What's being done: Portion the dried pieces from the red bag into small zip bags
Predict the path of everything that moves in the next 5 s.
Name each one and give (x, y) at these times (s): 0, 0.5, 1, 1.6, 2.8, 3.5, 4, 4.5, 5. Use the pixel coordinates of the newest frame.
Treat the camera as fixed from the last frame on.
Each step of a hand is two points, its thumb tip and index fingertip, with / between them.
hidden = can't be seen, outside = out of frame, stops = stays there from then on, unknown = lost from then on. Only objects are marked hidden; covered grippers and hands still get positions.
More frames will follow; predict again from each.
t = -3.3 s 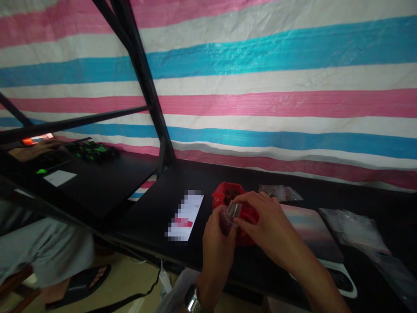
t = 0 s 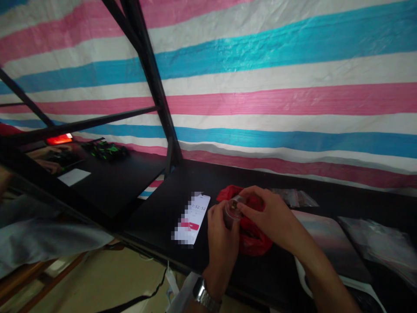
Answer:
small clear zip bag: (231, 214) (228, 213) (221, 211) (214, 209) (251, 263) (236, 249) (227, 238) (234, 233) (234, 230)
small clear plastic scoop cup: (236, 203) (236, 195) (240, 200) (239, 212) (273, 220) (265, 222) (256, 221) (254, 208) (238, 218)
left hand: (234, 212)/(229, 202) (233, 211)/(226, 202) (228, 205)/(223, 200) (222, 202)/(217, 200) (258, 247)/(253, 243) (248, 233)/(241, 235) (239, 224)/(232, 227) (241, 223)/(235, 219) (243, 224)/(236, 214)
right hand: (239, 203)/(238, 198) (240, 199)/(238, 192) (238, 198)/(237, 198) (239, 211)/(239, 214) (276, 225)/(266, 221) (262, 225)/(258, 225) (254, 228)/(252, 227) (258, 204)/(254, 203) (246, 223)/(236, 213)

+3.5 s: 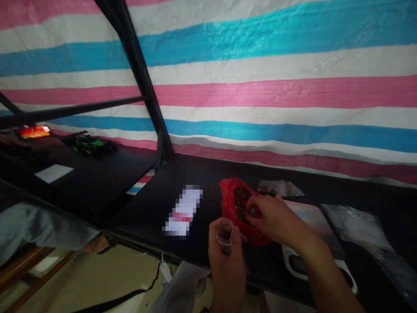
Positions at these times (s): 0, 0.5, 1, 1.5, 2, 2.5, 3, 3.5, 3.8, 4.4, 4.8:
small clear zip bag: (225, 238) (217, 228) (224, 223) (224, 220) (225, 223) (213, 216) (207, 214) (206, 214) (211, 218) (221, 218) (213, 214)
small clear plastic scoop cup: (253, 212) (245, 212) (243, 198) (228, 208) (242, 201) (237, 206) (237, 209) (239, 219) (238, 204) (222, 208) (239, 200)
left hand: (236, 222)/(230, 225) (229, 214)/(222, 218) (230, 213)/(225, 210) (233, 215)/(226, 205) (232, 218)/(226, 214) (224, 215)/(215, 210) (219, 216)/(210, 209) (218, 215)/(210, 208) (219, 212)/(213, 209) (229, 214)/(220, 201) (221, 209)/(214, 207)
right hand: (251, 215)/(248, 215) (243, 217)/(241, 217) (247, 195)/(244, 194) (235, 213)/(226, 203) (245, 203)/(242, 201) (235, 208)/(233, 207) (234, 209)/(233, 211) (239, 217)/(238, 220) (242, 201)/(240, 203) (229, 214)/(221, 204) (242, 201)/(240, 198)

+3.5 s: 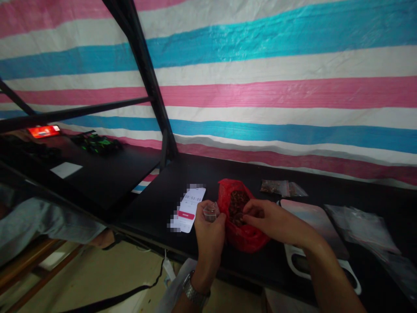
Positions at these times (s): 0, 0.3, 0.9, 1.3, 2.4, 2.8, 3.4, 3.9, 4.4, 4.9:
small clear zip bag: (210, 212) (215, 216) (224, 216) (217, 213) (205, 209) (207, 208) (206, 218) (218, 227) (226, 231) (227, 232)
small clear plastic scoop cup: (242, 217) (242, 203) (226, 206) (242, 199) (236, 210) (237, 211) (246, 206) (252, 218) (257, 221) (262, 197)
left hand: (221, 213)/(213, 207) (222, 210)/(216, 207) (232, 212)/(223, 199) (225, 207)/(217, 206) (216, 206)/(207, 204) (218, 206)/(209, 204) (214, 211)/(208, 209) (226, 227)/(219, 220) (233, 236)/(228, 225) (234, 237)/(228, 225)
right hand: (242, 215)/(241, 219) (245, 200)/(243, 201) (232, 212)/(225, 202) (245, 201)/(244, 197) (238, 212)/(236, 212) (240, 211)/(238, 212) (244, 208)/(243, 206) (252, 220)/(248, 219) (260, 224)/(254, 224) (261, 200)/(259, 199)

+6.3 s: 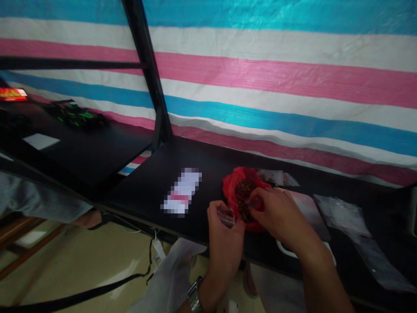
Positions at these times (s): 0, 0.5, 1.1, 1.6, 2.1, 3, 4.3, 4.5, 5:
small clear zip bag: (226, 217) (218, 209) (222, 208) (217, 206) (212, 202) (221, 204) (224, 204) (246, 206) (257, 205)
small clear plastic scoop cup: (255, 203) (241, 204) (230, 199) (248, 189) (239, 199) (228, 195) hidden hidden hidden
left hand: (239, 217)/(227, 211) (233, 206)/(221, 203) (230, 204)/(222, 194) (227, 199)/(218, 193) (225, 199)/(214, 192) (226, 202)/(220, 194) (233, 210)/(216, 183) (238, 202)/(225, 184) (255, 198)/(256, 198)
right hand: (253, 207)/(249, 204) (244, 203)/(242, 203) (235, 206)/(229, 197) (248, 194)/(246, 190) (237, 203)/(235, 200) (231, 201)/(228, 196) (232, 200)/(229, 201) (253, 187)/(247, 192) (256, 188)/(252, 195)

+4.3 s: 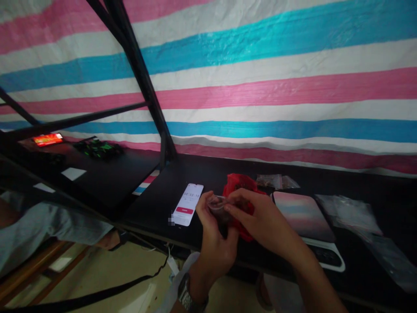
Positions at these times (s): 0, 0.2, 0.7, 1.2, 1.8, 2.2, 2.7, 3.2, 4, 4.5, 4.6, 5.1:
small clear zip bag: (220, 211) (241, 212) (257, 210) (254, 210) (252, 213) (250, 207) (258, 204) (257, 215) (246, 214) (252, 205) (262, 206) (302, 209)
left hand: (230, 217)/(211, 193) (232, 209)/(221, 193) (251, 204)/(255, 203) (246, 205)/(252, 216) (245, 204)/(255, 214) (243, 205)/(245, 197) (246, 197)/(248, 198) (251, 200)/(252, 209) (235, 207)/(243, 215) (237, 203)/(244, 203) (238, 204)/(245, 203) (272, 246)/(282, 247)
right hand: (227, 207)/(224, 208) (244, 193)/(241, 199) (253, 194)/(251, 201) (248, 194)/(246, 205) (249, 197)/(246, 203) (256, 195)/(251, 201) (265, 185)/(259, 190) (254, 192)/(251, 194) (245, 193)/(242, 196) (261, 195)/(258, 195) (273, 193)/(270, 194) (312, 193)/(305, 195)

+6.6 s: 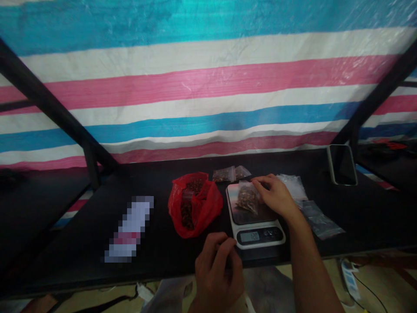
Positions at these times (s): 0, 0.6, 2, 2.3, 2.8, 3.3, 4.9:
small clear zip bag: (248, 197) (248, 199) (184, 223) (185, 227) (182, 228) (190, 229) hidden
left hand: (226, 245)/(236, 243) (218, 247)/(229, 246) (190, 220)/(196, 213) (192, 222)/(196, 213) (189, 223)/(191, 213) (192, 224)/(192, 212) (191, 232)/(196, 220)
right hand: (254, 180)/(250, 182) (251, 180)/(249, 183) (188, 204)/(185, 209) (190, 207)/(184, 208) (188, 208)/(185, 208) (191, 204)/(189, 202) unknown

